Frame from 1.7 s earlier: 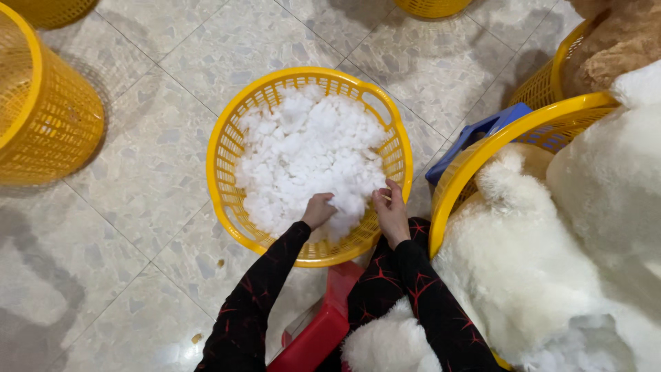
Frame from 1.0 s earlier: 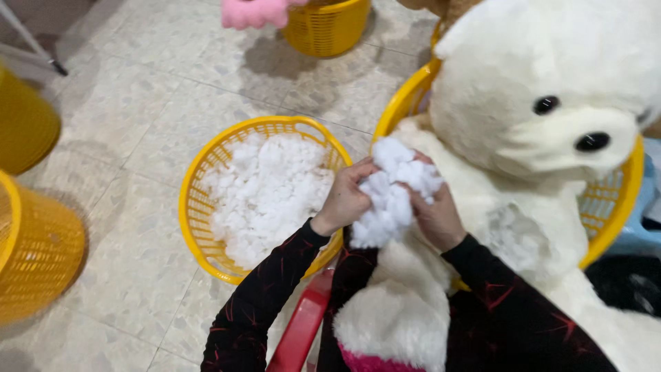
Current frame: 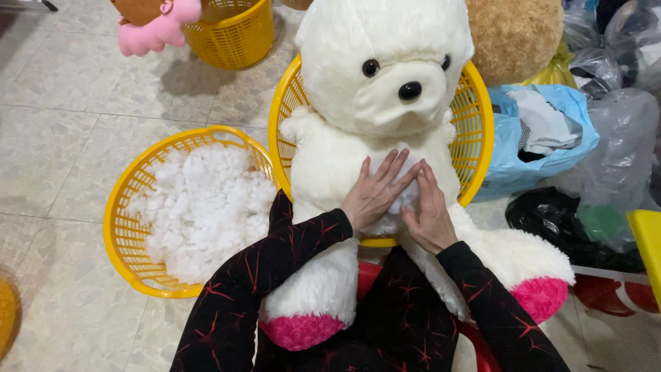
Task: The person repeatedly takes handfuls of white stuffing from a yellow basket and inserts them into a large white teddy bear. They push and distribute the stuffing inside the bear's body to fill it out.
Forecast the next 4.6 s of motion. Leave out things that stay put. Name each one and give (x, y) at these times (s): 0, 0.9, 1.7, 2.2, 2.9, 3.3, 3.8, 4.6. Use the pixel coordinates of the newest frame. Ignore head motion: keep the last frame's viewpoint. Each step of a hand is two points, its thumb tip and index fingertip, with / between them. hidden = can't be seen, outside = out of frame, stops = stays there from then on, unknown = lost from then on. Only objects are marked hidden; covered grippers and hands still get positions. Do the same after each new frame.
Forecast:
handful of white stuffing: (403, 196) (397, 198) (388, 185) (384, 203) (384, 199) (382, 195) (381, 194) (384, 207)
left hand: (393, 195)/(416, 163) (378, 214)/(385, 162) (374, 226)/(361, 214) (367, 212)/(383, 181) (378, 197)/(383, 175) (359, 211)/(374, 192) (349, 221)/(346, 218) (339, 242)/(341, 239)
right hand: (404, 210)/(418, 171) (424, 199)/(419, 183) (386, 221)/(388, 211) (384, 211)/(393, 173) (386, 187)/(391, 168) (390, 228)/(388, 201) (387, 236)/(381, 216) (441, 248)/(453, 244)

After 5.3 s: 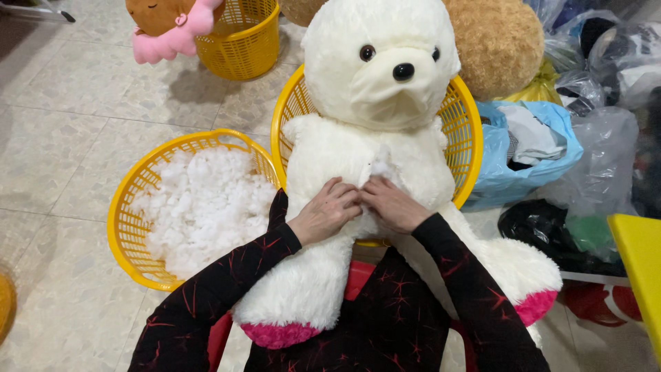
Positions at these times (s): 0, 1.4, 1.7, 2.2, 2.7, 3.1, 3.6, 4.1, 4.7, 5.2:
large white teddy bear: (376, 141) (381, 140) (380, 140) (389, 143) (388, 144) (389, 146) (389, 144) (384, 141) (374, 147) (370, 153)
handful of white stuffing: (380, 178) (397, 192) (386, 189) hidden hidden hidden hidden hidden hidden hidden
left hand: (349, 215)/(355, 211) (375, 198)/(382, 189) (368, 221)/(382, 185) (321, 169)/(291, 151) (326, 176)/(319, 161) (328, 181)/(296, 145) (360, 195)/(364, 181) (405, 203)/(413, 184) (417, 178)/(414, 169) (414, 180)/(415, 172)
right hand: (372, 211)/(359, 200) (432, 176)/(432, 169) (388, 204)/(406, 166) (343, 185)/(373, 157) (340, 146)/(325, 149) (359, 173)/(354, 167) (394, 215)/(387, 190) (422, 174)/(426, 172) (427, 187)/(424, 181) (429, 182)/(427, 179)

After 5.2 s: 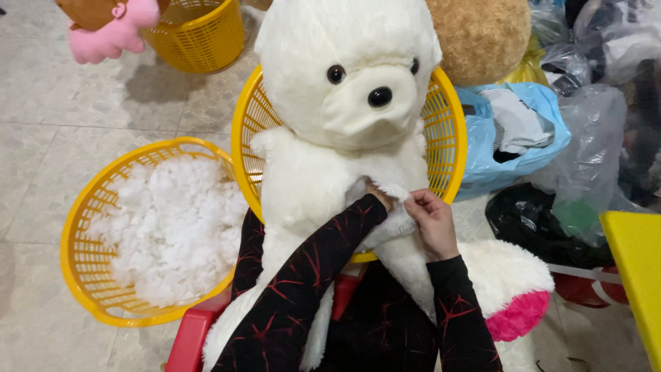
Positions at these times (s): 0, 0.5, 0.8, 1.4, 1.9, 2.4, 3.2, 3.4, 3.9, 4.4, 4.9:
large white teddy bear: (349, 160) (354, 160) (358, 162) (369, 168) (356, 161) (355, 166) (363, 174) stops
handful of white stuffing: hidden hidden hidden hidden hidden hidden hidden hidden (202, 256) (206, 259) (162, 242)
left hand: (395, 194)/(395, 184) (344, 210)/(331, 193) (328, 199)/(322, 198) (350, 205)/(340, 204) (313, 215)/(303, 190) (336, 234)/(348, 205) (208, 235)/(197, 216) (206, 266)/(194, 247) (194, 263)/(159, 246) (205, 269)/(203, 265) (151, 239)/(145, 232)
right hand: (408, 205)/(407, 201) (377, 221)/(366, 208) (353, 212)/(349, 201) (329, 192)/(325, 190) (376, 215)/(361, 211) (391, 233)/(392, 229) (236, 242)/(239, 233) (209, 250)/(212, 240) (227, 252)/(227, 240) (221, 254)/(220, 242) (188, 248)/(197, 209)

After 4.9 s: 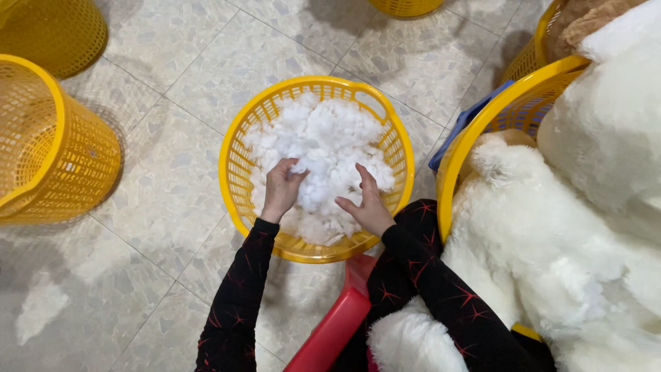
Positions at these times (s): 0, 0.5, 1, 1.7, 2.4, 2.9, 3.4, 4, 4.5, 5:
large white teddy bear: (573, 227) (573, 227) (573, 227) (610, 215) (594, 209) (615, 218) (610, 216) (611, 220) (622, 223) (614, 219)
handful of white stuffing: (318, 184) (382, 208) outside (612, 285) (600, 278) (614, 283) (607, 291) (611, 287) (627, 283) (599, 288)
left hand: (303, 171)/(301, 162) (366, 208)/(385, 196) (655, 285)/outside (566, 291)/(632, 261) (559, 245)/(568, 240) (569, 274)/(615, 237) (583, 282)/(621, 259) (570, 268)/(604, 249) (582, 270)/(606, 257) (555, 310)/(558, 302)
right hand: (339, 202)/(360, 165) (469, 169)/(438, 148) outside (568, 304)/(575, 281) (622, 302)/(626, 284) (615, 302)/(644, 273) (591, 294)/(620, 274) (618, 296)/(634, 280) (578, 294)/(610, 276) (587, 285)/(592, 271)

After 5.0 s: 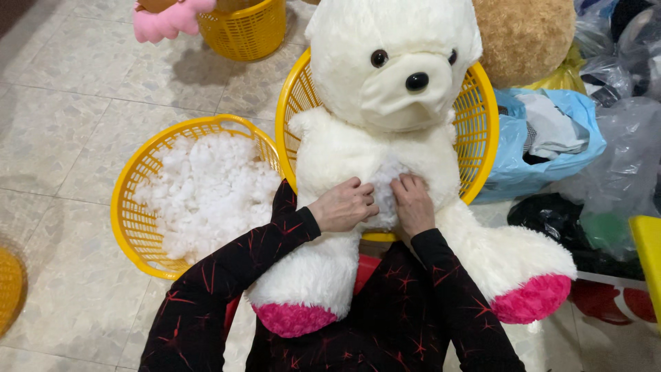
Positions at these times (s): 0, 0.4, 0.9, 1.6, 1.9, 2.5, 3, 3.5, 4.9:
handful of white stuffing: (385, 191) (385, 182) (389, 177) (384, 180) (388, 188) (388, 189) hidden hidden hidden
left hand: (367, 221)/(366, 214) (363, 208)/(359, 208) (366, 210)/(366, 208) (358, 200)/(359, 199) (365, 206)/(371, 198) (385, 182)/(388, 160) (318, 188)/(328, 180) (226, 204)/(229, 195) (234, 211)/(237, 209)
right hand: (398, 197)/(394, 185) (388, 211)/(387, 181) (376, 197)/(373, 192) (383, 208)/(382, 207) (409, 207)/(395, 197) (390, 178)/(393, 160) (400, 185)/(396, 179) (249, 205)/(245, 193) (261, 182)/(267, 175)

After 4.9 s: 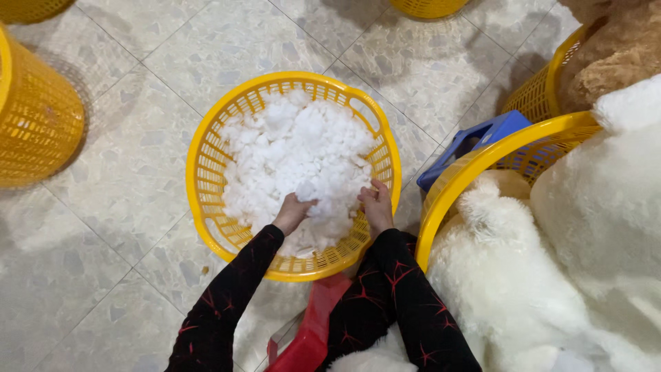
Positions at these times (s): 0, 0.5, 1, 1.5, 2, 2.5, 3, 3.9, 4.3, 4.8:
large white teddy bear: (563, 279) (563, 279) (563, 279) (563, 279) (618, 313) (589, 287) (589, 286) (582, 270) (603, 297) (597, 288)
handful of white stuffing: (322, 196) (395, 241) outside (593, 341) (596, 361) (570, 329) (556, 333) (553, 304) (571, 336) (577, 324)
left hand: (316, 201)/(317, 198) (388, 234)/(394, 213) outside (602, 342)/(616, 338) (559, 359)/(568, 357) (551, 351)/(566, 347) (526, 354)/(547, 331) (531, 344)/(523, 339) (564, 344)/(599, 338) (534, 320)/(566, 299)
right hand: (363, 191)/(370, 180) (465, 236)/(411, 211) outside (583, 326)/(600, 315) outside/(632, 356) (525, 343)/(541, 327) (569, 341)/(571, 329) (533, 295)/(544, 283) (561, 343)/(577, 318) (542, 350)/(577, 335)

